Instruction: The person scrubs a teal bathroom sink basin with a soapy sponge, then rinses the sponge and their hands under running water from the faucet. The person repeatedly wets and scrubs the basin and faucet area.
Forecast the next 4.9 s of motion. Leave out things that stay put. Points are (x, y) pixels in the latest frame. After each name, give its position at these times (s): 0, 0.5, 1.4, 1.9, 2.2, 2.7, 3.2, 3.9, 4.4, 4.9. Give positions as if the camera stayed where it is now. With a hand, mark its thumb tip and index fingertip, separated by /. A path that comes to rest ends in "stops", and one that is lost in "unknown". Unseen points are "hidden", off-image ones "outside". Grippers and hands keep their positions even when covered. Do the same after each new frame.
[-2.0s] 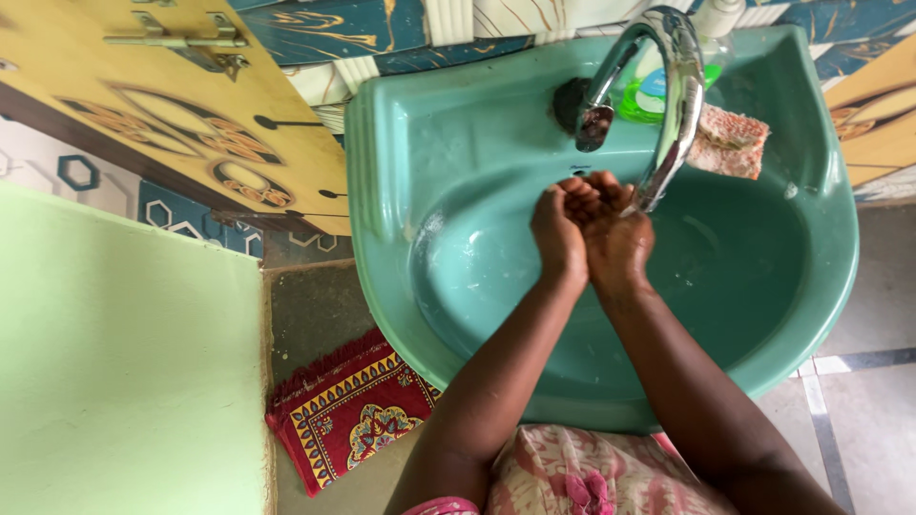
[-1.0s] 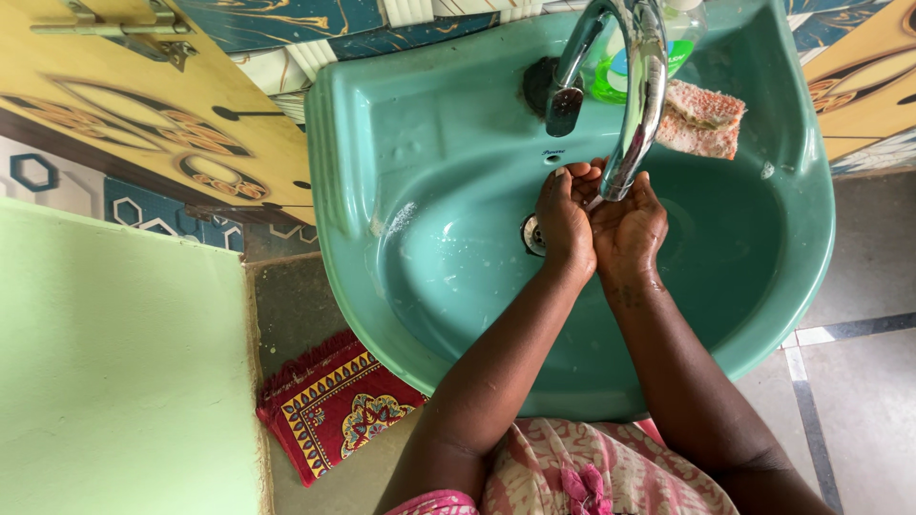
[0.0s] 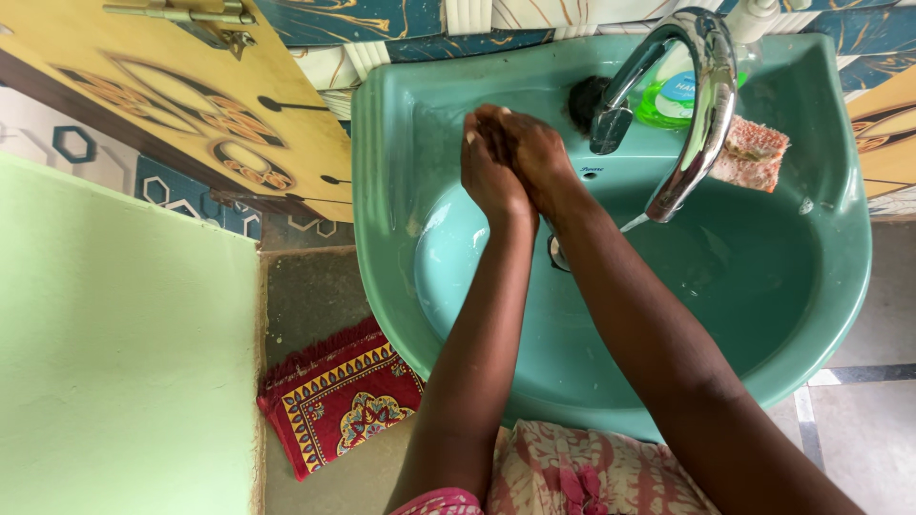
left hand: (471, 136)/(475, 112) (566, 183)/(589, 180) (591, 190)/(616, 193) (580, 189)/(604, 190) (548, 179)/(569, 181) (415, 150)/(438, 153) (413, 215)/(411, 221) (609, 187)/(619, 204) (565, 222)/(559, 244) (413, 229)/(412, 238)
right hand: (508, 112)/(485, 111) (640, 178)/(615, 176) (657, 197)/(633, 188) (649, 196)/(630, 190) (622, 172)/(598, 177) (454, 141)/(430, 149) (423, 210)/(428, 222) (644, 187)/(625, 179) (582, 201)/(560, 217) (535, 219)/(524, 240)

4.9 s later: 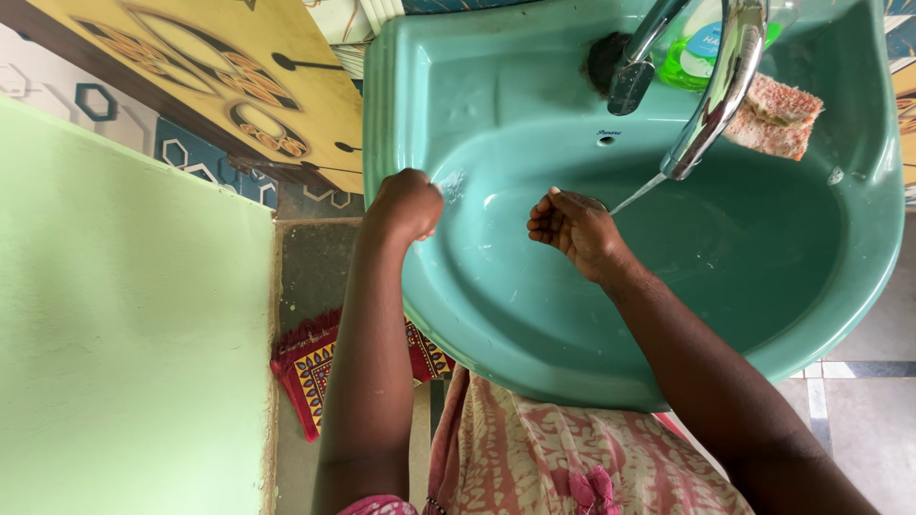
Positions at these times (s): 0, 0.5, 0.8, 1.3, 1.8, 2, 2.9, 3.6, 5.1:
left hand: (430, 193)/(428, 203) (450, 240)/(450, 253) (558, 173)/(563, 196) (637, 150)/(651, 165) (452, 170)/(456, 182) (421, 178)/(421, 182) (605, 155)/(622, 169) (624, 167)/(639, 178) (672, 145)/(683, 167)
right hand: (556, 187)/(544, 209) (567, 181)/(554, 202) (640, 153)/(619, 166) (664, 156)/(643, 153) (547, 195)/(539, 218) (553, 192)/(546, 216) (657, 158)/(638, 155) (665, 181)/(648, 166) (686, 153)/(666, 150)

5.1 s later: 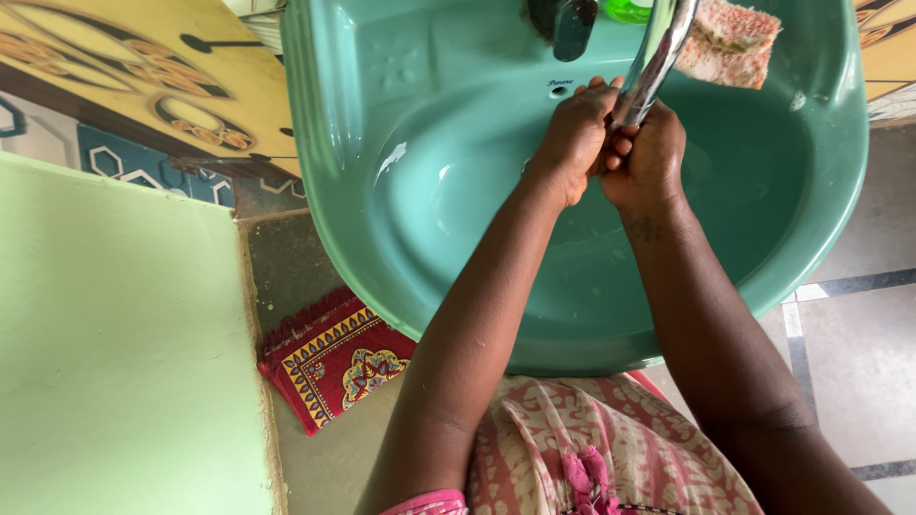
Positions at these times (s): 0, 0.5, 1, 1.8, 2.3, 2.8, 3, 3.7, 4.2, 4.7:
left hand: (617, 85)/(631, 108) (505, 201)/(488, 229) (493, 283)/(494, 282) (598, 95)/(621, 106) (572, 114)/(585, 128) (578, 309)/(575, 315) (603, 303)/(599, 319) (604, 94)/(614, 122) (601, 152)/(601, 189) (630, 300)/(623, 308)
right hand: (633, 92)/(612, 92) (493, 198)/(483, 226) (511, 310)/(523, 319) (643, 106)/(619, 97) (599, 136)/(596, 140) (575, 291)/(587, 296) (602, 271)/(617, 287) (614, 123)/(595, 135) (582, 166)/(565, 192) (620, 263)/(625, 264)

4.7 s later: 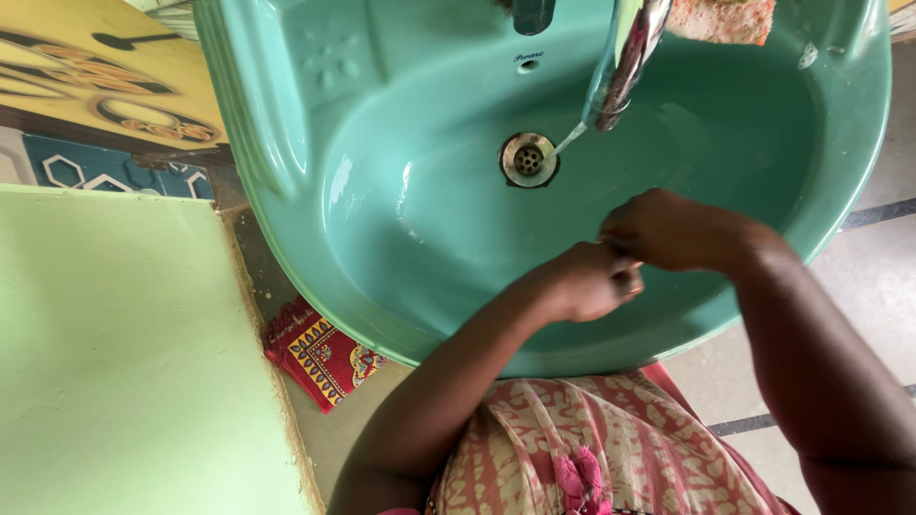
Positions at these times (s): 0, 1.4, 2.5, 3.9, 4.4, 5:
left hand: (625, 283)/(619, 291) (571, 106)/(586, 113) (552, 85)/(576, 94) (628, 140)/(646, 159) (545, 74)/(574, 62) (622, 83)/(636, 97)
right hand: (609, 247)/(616, 246) (597, 92)/(587, 118) (605, 84)/(584, 118) (708, 138)/(698, 140) (613, 63)/(582, 87) (668, 89)/(637, 89)

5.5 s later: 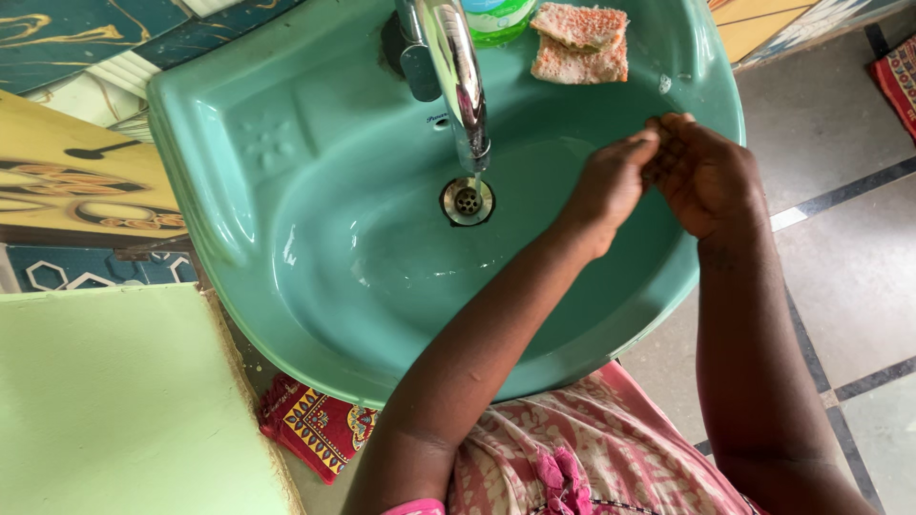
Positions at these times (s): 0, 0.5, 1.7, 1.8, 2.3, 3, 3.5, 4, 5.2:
chrome faucet lever handle: (421, 73) (421, 73) (418, 88) (418, 87) (421, 90) stops
left hand: (651, 137)/(667, 131) (479, 134)/(495, 145) (459, 135)/(475, 154) (459, 136)/(473, 153) (453, 136)/(468, 163) (446, 138)/(467, 155) (409, 147)/(432, 157) (387, 150)/(410, 152) (593, 89)/(619, 94)
right hand: (685, 117)/(660, 120) (530, 138)/(496, 137) (430, 87)/(433, 60) (437, 83)/(439, 65) (446, 84)/(447, 68) (453, 93)/(452, 88) (465, 142)/(444, 135) (497, 112)/(461, 115) (674, 53)/(651, 65)

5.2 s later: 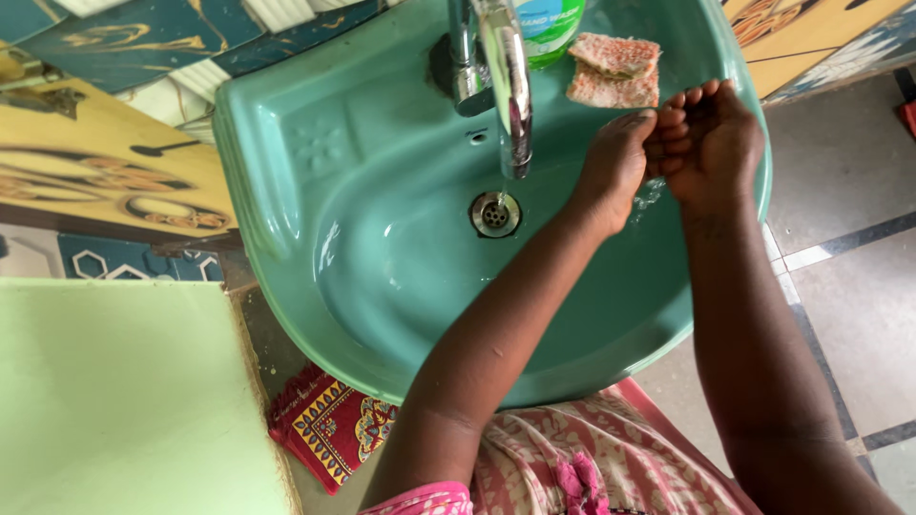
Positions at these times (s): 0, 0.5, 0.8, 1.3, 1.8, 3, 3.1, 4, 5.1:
pink and white sponge: (614, 72) (614, 72) (614, 72) (614, 72) (614, 72) (614, 73) (612, 78) (396, 279) (402, 271)
left hand: (645, 113)/(670, 120) (554, 117)/(575, 116) (465, 138)/(481, 154) (426, 154)/(448, 160) (450, 149)/(473, 154) (463, 156)/(484, 153) (463, 157)/(482, 155) (290, 191)/(310, 185) (485, 168)/(506, 174)
right hand: (730, 84)/(707, 94) (633, 124)/(619, 118) (547, 131)/(524, 137) (527, 131)/(496, 130) (567, 132)/(533, 133) (595, 99)/(605, 78) (607, 115)/(624, 55) (413, 302)/(405, 265) (521, 139)/(502, 155)

